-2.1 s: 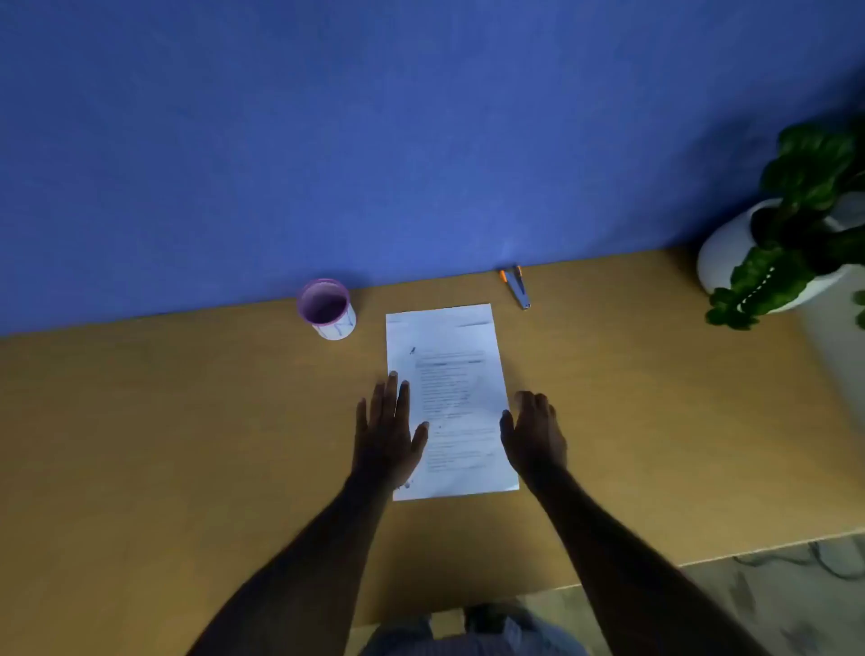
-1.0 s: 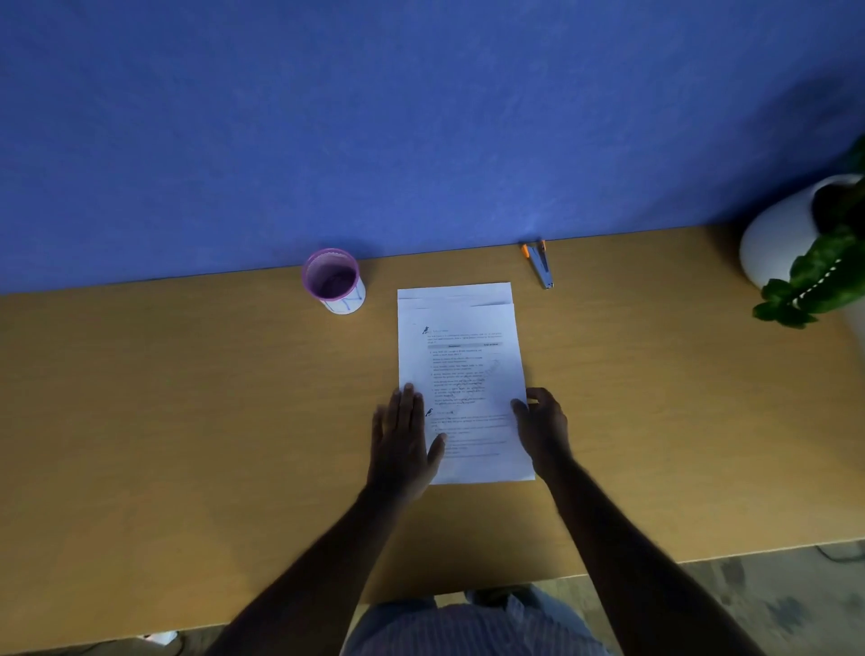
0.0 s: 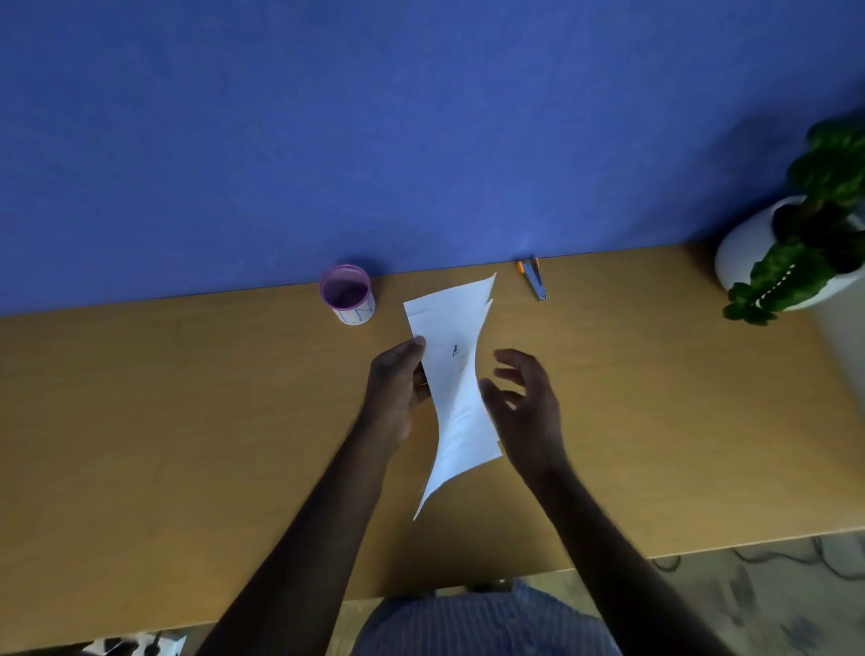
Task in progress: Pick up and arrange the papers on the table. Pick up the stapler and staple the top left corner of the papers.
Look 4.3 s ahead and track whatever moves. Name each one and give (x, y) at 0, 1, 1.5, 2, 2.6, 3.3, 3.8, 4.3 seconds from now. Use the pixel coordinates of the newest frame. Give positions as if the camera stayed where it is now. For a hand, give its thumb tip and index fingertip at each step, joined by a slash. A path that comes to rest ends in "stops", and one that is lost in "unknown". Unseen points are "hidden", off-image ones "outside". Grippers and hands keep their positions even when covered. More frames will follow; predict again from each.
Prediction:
stack of printed white papers: (456, 385) (450, 450) (443, 460) (494, 465) (485, 434) (485, 425) stops
small blue and orange stapler: (534, 279) (534, 279) (534, 279) (534, 279) (534, 279) (534, 287) (469, 390) (467, 380)
left hand: (424, 342)/(438, 343) (433, 374)/(457, 375) (461, 350)/(448, 295) (491, 377)/(475, 378) (458, 364)/(450, 362) (449, 360)/(444, 369) stops
right hand: (480, 385)/(496, 355) (466, 381)/(461, 372) (475, 379)/(463, 387) (493, 378)/(505, 375) (537, 328)/(541, 315) (542, 290)/(538, 290) (466, 385)/(469, 381) (466, 383)/(466, 372)

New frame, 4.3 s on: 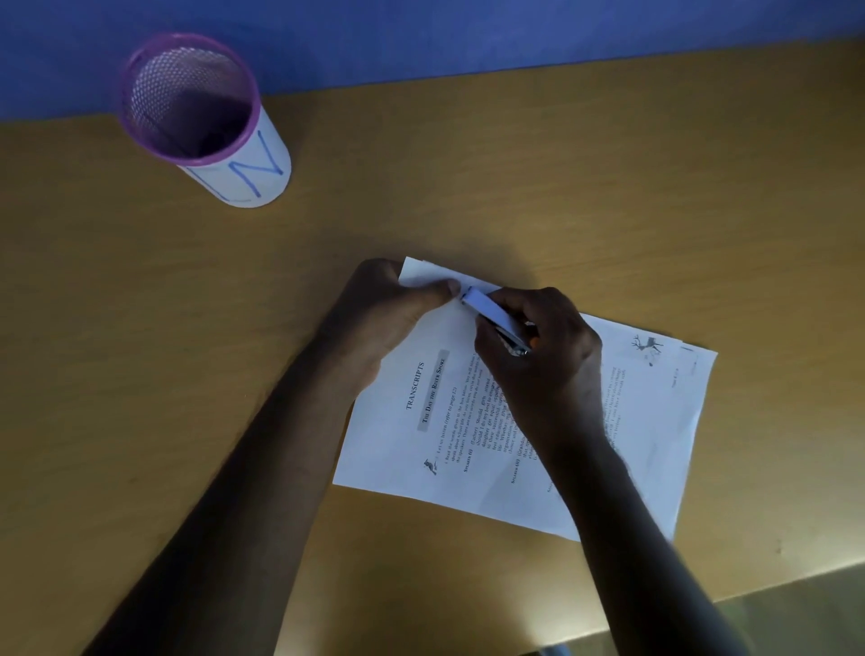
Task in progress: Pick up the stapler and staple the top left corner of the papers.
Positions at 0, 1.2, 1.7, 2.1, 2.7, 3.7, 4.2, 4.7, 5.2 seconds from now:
small blue and orange stapler: (496, 319) (488, 315) (499, 300) (504, 297) (492, 320) (485, 313) (451, 334) (489, 318) (489, 315)
right hand: (493, 322)/(494, 302) (483, 314)/(482, 297) (485, 284)/(480, 278) (497, 287)/(495, 282) (485, 320)/(485, 296) (478, 317)/(474, 285) (451, 344)/(439, 311) (478, 317)/(477, 287) (476, 316)/(473, 281)

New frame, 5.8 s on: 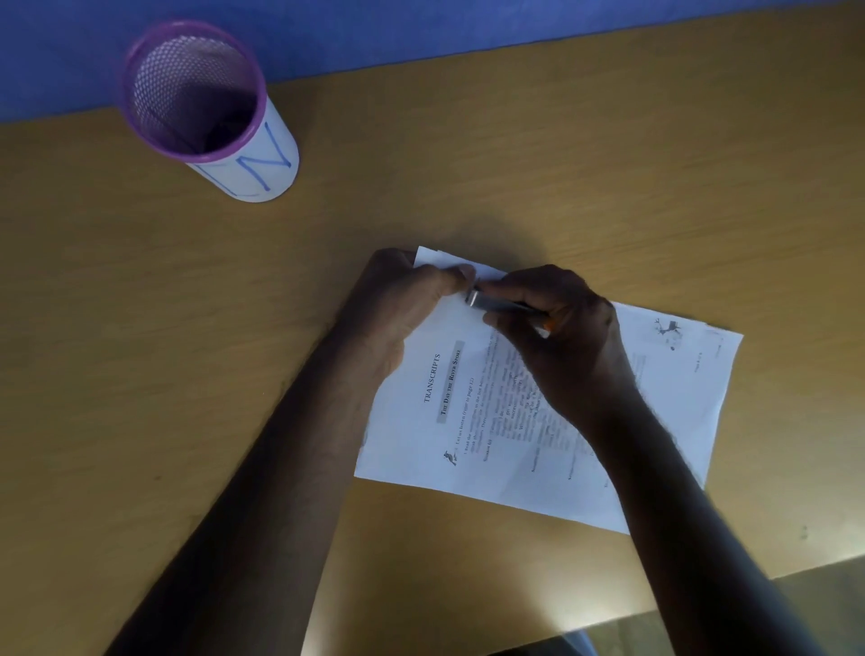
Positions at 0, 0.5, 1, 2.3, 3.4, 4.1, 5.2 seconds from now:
small blue and orange stapler: (508, 307) (519, 309) (512, 301) (525, 311) (497, 327) (523, 311) (525, 309)
right hand: (495, 319)/(484, 285) (507, 310)/(504, 278) (500, 306)/(493, 276) (508, 310)/(511, 298) (485, 331)/(480, 310) (503, 312)/(504, 292) (503, 310)/(502, 286)

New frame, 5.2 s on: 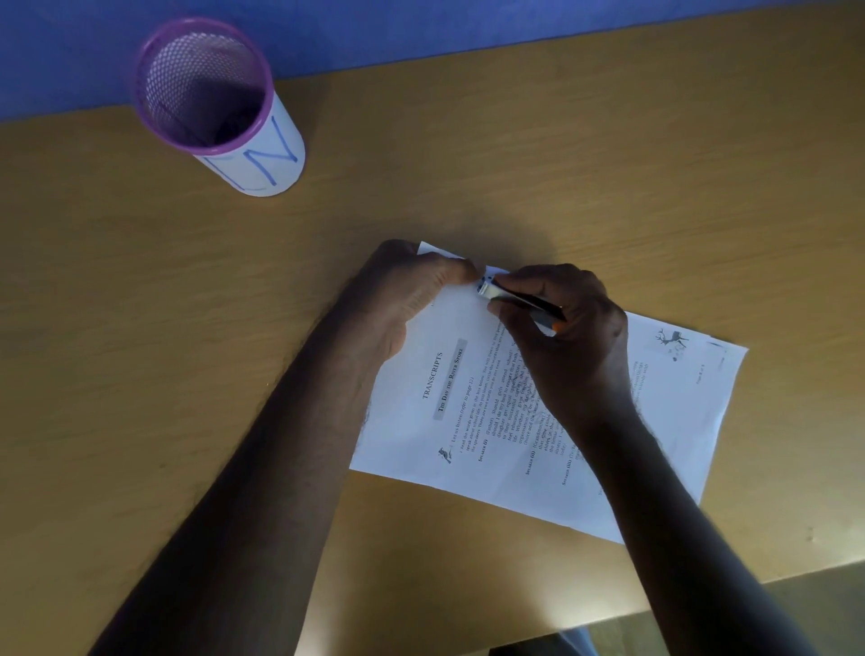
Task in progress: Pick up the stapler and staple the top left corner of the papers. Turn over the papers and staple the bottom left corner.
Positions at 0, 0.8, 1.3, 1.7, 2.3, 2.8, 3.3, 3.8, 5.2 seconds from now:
stack of printed white papers: (543, 394) (545, 393) (548, 390) (550, 390) (553, 410) (529, 403) (525, 371) (588, 338) (559, 374)
small blue and orange stapler: (522, 302) (508, 320) (592, 258) (623, 189) (661, 203) (661, 203) (661, 203) hidden (487, 326)
left hand: (481, 278)/(475, 287) (481, 276)/(472, 278) (479, 275)/(472, 276) (475, 285)/(476, 277) (480, 264)/(482, 258) (573, 265)/(557, 252) (537, 266)/(556, 263) (436, 226)/(456, 211) (430, 295)/(449, 293)
right hand: (502, 304)/(500, 279) (493, 326)/(488, 307) (587, 260)/(582, 222) (636, 198)/(613, 169) (535, 285)/(530, 262) (579, 296)/(562, 264) (646, 306)/(654, 266) (753, 310)/(743, 285) (471, 322)/(487, 308)

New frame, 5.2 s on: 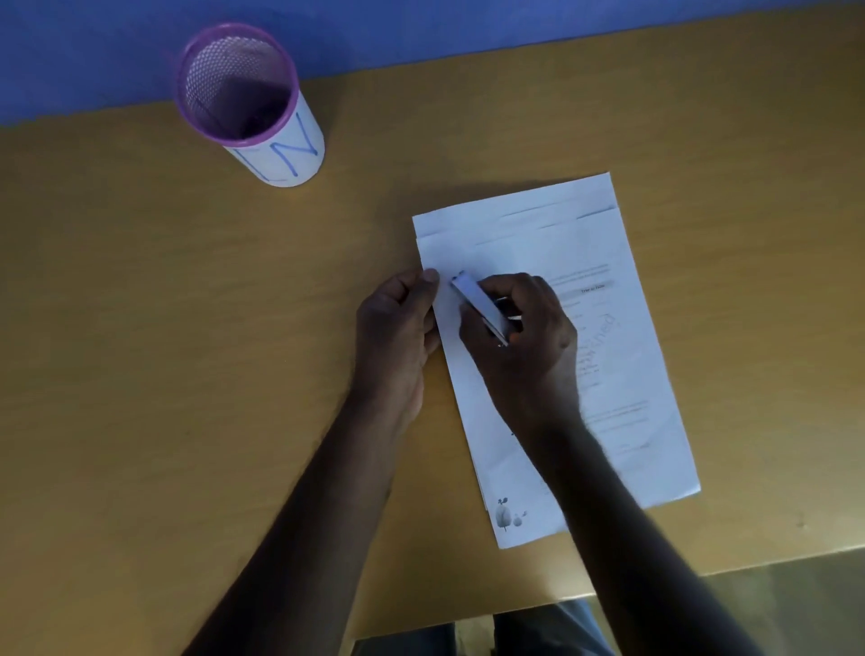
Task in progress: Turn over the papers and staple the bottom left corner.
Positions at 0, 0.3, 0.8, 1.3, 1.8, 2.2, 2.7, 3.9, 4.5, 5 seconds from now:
small blue and orange stapler: (484, 307) (479, 307) (475, 300) (477, 295) (479, 293) (478, 293) (475, 291) (477, 281) (480, 286) (475, 270)
right hand: (470, 305)/(485, 291) (467, 311)/(480, 299) (467, 300)/(479, 289) (466, 286)/(471, 268) (467, 289)/(471, 262) (465, 279)/(466, 259) (465, 265)/(460, 262) (459, 269)/(469, 255) (466, 277)/(472, 252) (458, 264)/(466, 239)

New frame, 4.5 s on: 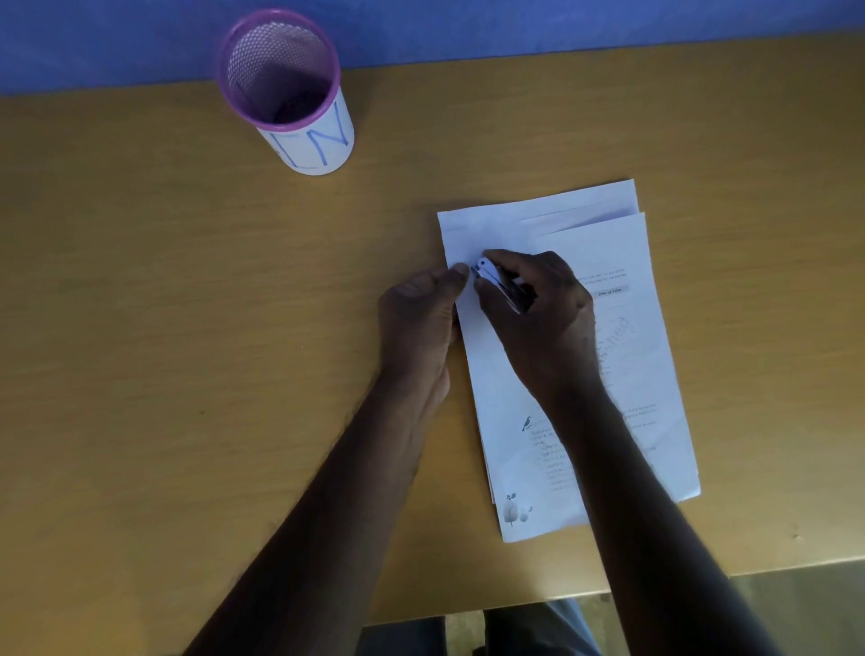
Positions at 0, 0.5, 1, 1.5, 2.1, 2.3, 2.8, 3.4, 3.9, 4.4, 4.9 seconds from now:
small blue and orange stapler: (501, 285) (497, 269) (499, 285) (497, 270) (495, 271) (494, 270) (493, 268) (492, 268) (492, 266) (493, 265) (500, 266)
left hand: (463, 274)/(472, 271) (463, 276)/(478, 272) (461, 273)/(483, 276) (463, 276)/(476, 270) (473, 275)/(486, 279) (472, 277)/(484, 285) (478, 277)/(486, 284) (478, 278)/(486, 289) (478, 279)/(486, 286) (477, 279)/(484, 291) (478, 271)/(484, 283)
right hand: (487, 276)/(494, 252) (480, 262)/(489, 239) (480, 276)/(488, 250) (482, 262)/(489, 237) (485, 258)/(486, 240) (486, 257)/(487, 239) stops

